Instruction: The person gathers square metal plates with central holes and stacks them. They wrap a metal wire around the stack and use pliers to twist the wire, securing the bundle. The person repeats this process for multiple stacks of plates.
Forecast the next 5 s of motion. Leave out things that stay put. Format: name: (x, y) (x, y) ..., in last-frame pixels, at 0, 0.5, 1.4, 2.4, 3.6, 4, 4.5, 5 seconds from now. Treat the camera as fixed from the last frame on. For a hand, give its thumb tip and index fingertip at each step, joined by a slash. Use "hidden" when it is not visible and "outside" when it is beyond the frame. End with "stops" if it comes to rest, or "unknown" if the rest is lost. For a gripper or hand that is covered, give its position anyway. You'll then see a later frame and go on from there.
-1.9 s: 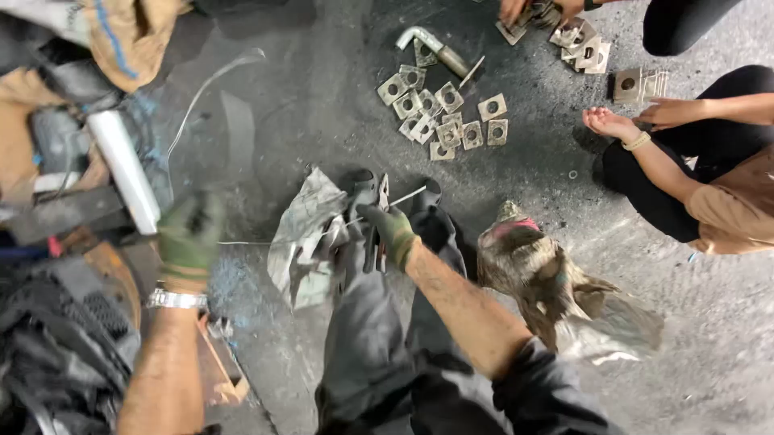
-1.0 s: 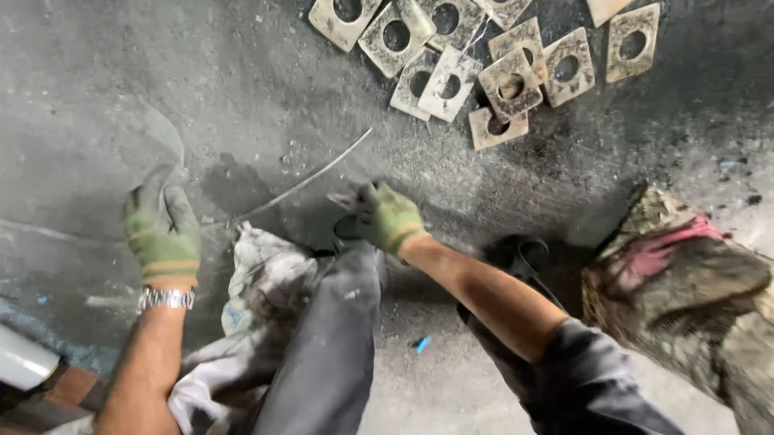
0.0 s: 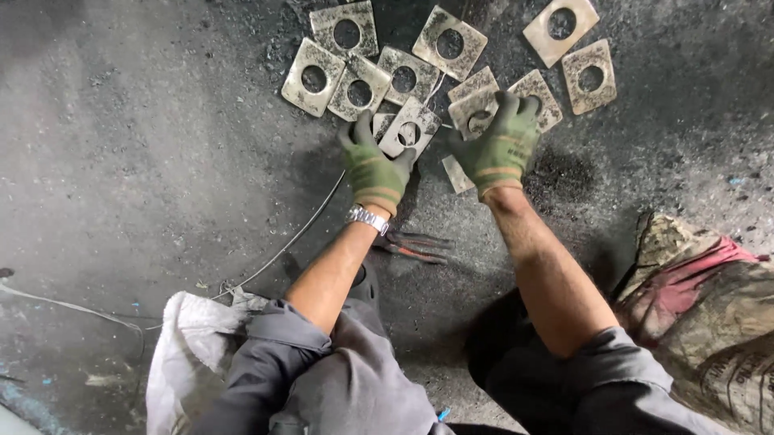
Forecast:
stack of square metal plates: (405, 130) (425, 154) (383, 151) (403, 160) (403, 156) (394, 154) (398, 150) (381, 151)
square metal plate with hole: (476, 117) (458, 95) hidden hidden hidden hidden hidden hidden
square metal plate with hole: (461, 172) (461, 172) (468, 165) (521, 106) hidden hidden hidden hidden
square metal plate with hole: (535, 101) (535, 101) (535, 101) (516, 110) hidden hidden hidden hidden
square metal plate with hole: (589, 77) (589, 77) (589, 77) (589, 77) (589, 77) (589, 77) (567, 58) (550, 32)
square metal plate with hole: (561, 24) (561, 24) (561, 24) (561, 24) (561, 24) (561, 24) (561, 24) (516, 31)
left hand: (412, 153)/(365, 110) (422, 175)/(420, 146) (396, 172)/(380, 139) (447, 199)/(435, 156) (423, 174)/(398, 143) (414, 181)/(393, 139) (412, 180)/(389, 137) (404, 180)/(380, 140)
right hand: (456, 135)/(505, 96) (454, 115)/(502, 96) (462, 192)/(485, 136) (517, 103)/(545, 80) (423, 190)/(429, 186) (525, 120)/(542, 89) (567, 49)/(588, 41) (532, 53)/(549, 38)

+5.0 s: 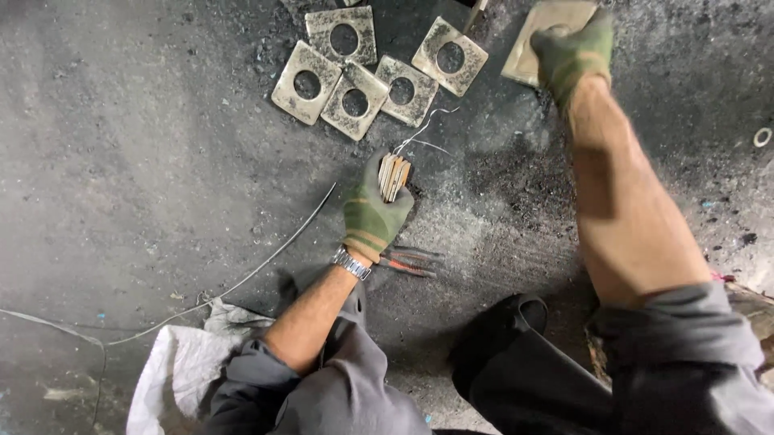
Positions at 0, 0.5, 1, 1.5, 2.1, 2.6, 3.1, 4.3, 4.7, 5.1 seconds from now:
long metal wire: (218, 297) (218, 297) (218, 297) (218, 297) (218, 297) (218, 297) (218, 297) (216, 289) (203, 284) (206, 265)
stack of square metal plates: (394, 176) (380, 178) (406, 188) (409, 193) (364, 182) (370, 179) (375, 182) (378, 179) (380, 178) (375, 188)
square metal plate with hole: (354, 101) (354, 101) (333, 114) (313, 107) (451, 138) (406, 180) (416, 169) hidden hidden hidden
square metal plate with hole: (306, 83) (306, 83) (306, 83) (323, 111) (453, 144) (408, 174) hidden hidden hidden hidden
left hand: (405, 190)/(380, 148) (404, 187)/(373, 163) (430, 210)/(401, 168) (428, 213)/(398, 162) (381, 194)/(362, 177) (393, 190)/(349, 151) (410, 208)/(361, 149) (319, 216)/(310, 210) (336, 216)/(334, 207) (339, 211)/(350, 197)
right hand: (539, 60)/(557, 45) (418, 176)/(409, 170) (323, 121)/(354, 81) (315, 122)/(304, 57) (440, 155)/(465, 127) (403, 192)/(409, 169) (416, 190)/(425, 191) (365, 201)/(406, 166) (368, 202)/(408, 167) (400, 192)/(401, 165)

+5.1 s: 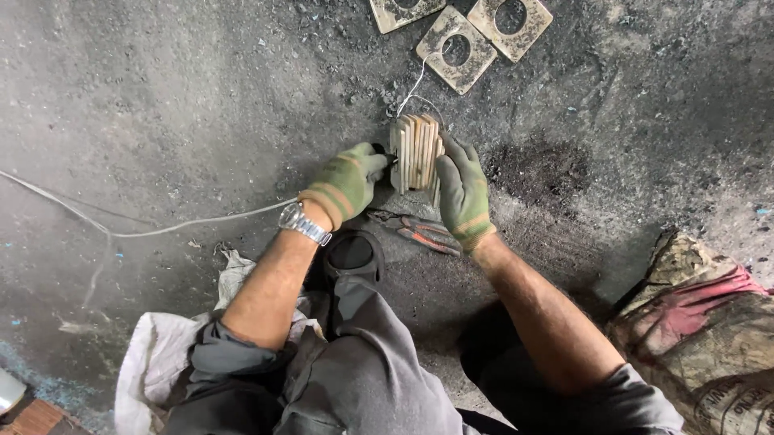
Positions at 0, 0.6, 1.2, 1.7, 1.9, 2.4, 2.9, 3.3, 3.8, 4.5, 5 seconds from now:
long metal wire: (224, 217) (214, 205) (227, 210) (227, 210) (231, 204) (228, 215) (225, 209) (210, 245) (181, 238) (188, 193) (203, 96)
stack of square metal plates: (416, 153) (407, 152) (424, 154) (435, 162) (445, 160) (434, 160) (421, 158) (424, 154) (423, 145) (417, 162) (422, 162)
left hand: (370, 175)/(383, 163) (363, 170)/(374, 159) (398, 172)/(395, 159) (375, 182)/(372, 184) (380, 181)/(375, 177) (377, 185)/(372, 179) (386, 177)/(380, 168) (406, 190)/(390, 181) (421, 180)/(399, 161) (463, 344)/(483, 317) (392, 151)/(398, 146)
right hand: (444, 158)/(444, 132) (423, 168)/(439, 144) (457, 144)/(452, 142) (468, 151)/(469, 152) (493, 140)/(482, 138) (468, 147)/(462, 141) (435, 155)/(446, 144) (441, 157)/(453, 150) (408, 193)/(427, 145) (405, 191)/(424, 144) (414, 184)/(433, 138)

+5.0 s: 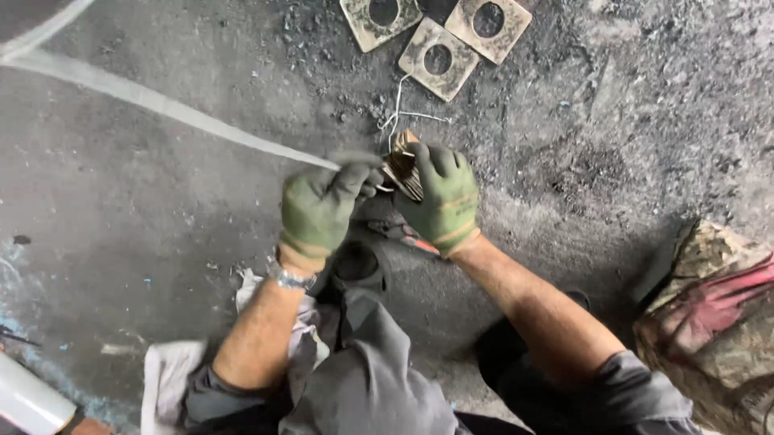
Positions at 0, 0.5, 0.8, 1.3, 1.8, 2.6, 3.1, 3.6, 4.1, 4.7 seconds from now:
red-handled pliers: (402, 233) (410, 233) (415, 232) (421, 232) (430, 255) (366, 166) (368, 165) (368, 167) (373, 171) (445, 166)
long metal wire: (193, 118) (382, 72) (334, 98) (342, 111) (337, 110) (338, 97) (342, 90) (326, 92) (313, 98) (361, 68)
stack of square metal plates: (405, 167) (401, 179) (401, 180) (412, 180) (405, 183) (408, 196) (416, 193) (405, 197) stops
left hand: (359, 158)/(369, 153) (401, 131)/(409, 129) (389, 178)/(404, 144) (377, 178)/(403, 150) (380, 187)/(397, 150) (409, 180)/(406, 156) (407, 179)/(400, 163) (397, 175)/(395, 154) (396, 174)/(394, 157) (398, 176)/(389, 171)
right hand: (400, 189)/(413, 142) (392, 195)/(406, 151) (403, 203)/(405, 153) (429, 263)/(439, 210) (461, 266)/(440, 259) (405, 176)/(390, 137) (418, 150)/(389, 126) (416, 161)/(389, 143) (399, 168)/(419, 148) (454, 181)/(472, 188)

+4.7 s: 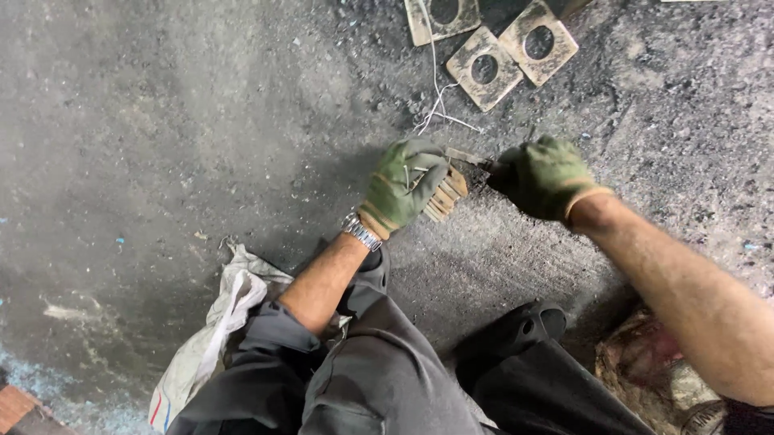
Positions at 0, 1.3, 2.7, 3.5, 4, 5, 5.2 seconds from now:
red-handled pliers: (490, 167) (510, 185) (510, 185) (510, 185) (511, 183) (515, 190) (510, 189)
long metal wire: (433, 54) (4, 334) (216, 245) stops
stack of square metal plates: (444, 192) (454, 197) (437, 177) (449, 184) (457, 189) (441, 161) (442, 160)
left hand: (445, 169)/(434, 162) (426, 182)/(417, 161) (439, 194)/(444, 168) (448, 189)/(447, 162) (460, 184)/(471, 178) (466, 188)/(461, 166) (467, 190)/(455, 171)
right hand: (490, 183)/(503, 192) (258, 264)/(252, 264) (443, 193)/(445, 182) (474, 182)/(480, 163) (521, 198)/(538, 160) (527, 205)/(546, 189) (520, 204)/(552, 213)

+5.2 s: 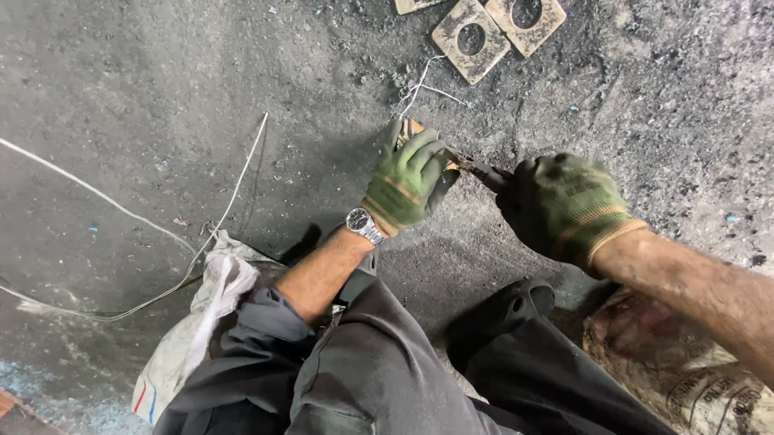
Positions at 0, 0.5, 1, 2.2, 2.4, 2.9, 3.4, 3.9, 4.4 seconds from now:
red-handled pliers: (493, 178) (470, 215) (510, 184) (484, 171) (486, 173) (490, 201) (520, 182) (505, 178) (527, 181)
stack of square metal plates: (423, 149) (425, 148) (429, 158) (431, 174) (433, 173) (439, 178) (448, 177) (444, 172) (456, 172)
left hand: (450, 179)/(437, 159) (449, 169)/(443, 161) (449, 174)/(453, 164) (447, 157)/(449, 147) (443, 157)/(448, 152) (445, 151)/(450, 157) (449, 162)/(459, 164) (451, 162)/(454, 158) (453, 150)/(461, 154)
right hand: (504, 193)/(536, 200) (471, 250)/(467, 244) (542, 204)/(547, 169) (493, 160)/(527, 166) (520, 169)/(531, 145) (499, 227)/(501, 236) (569, 188)/(580, 175) (533, 197)/(555, 192) (551, 194)/(574, 192)

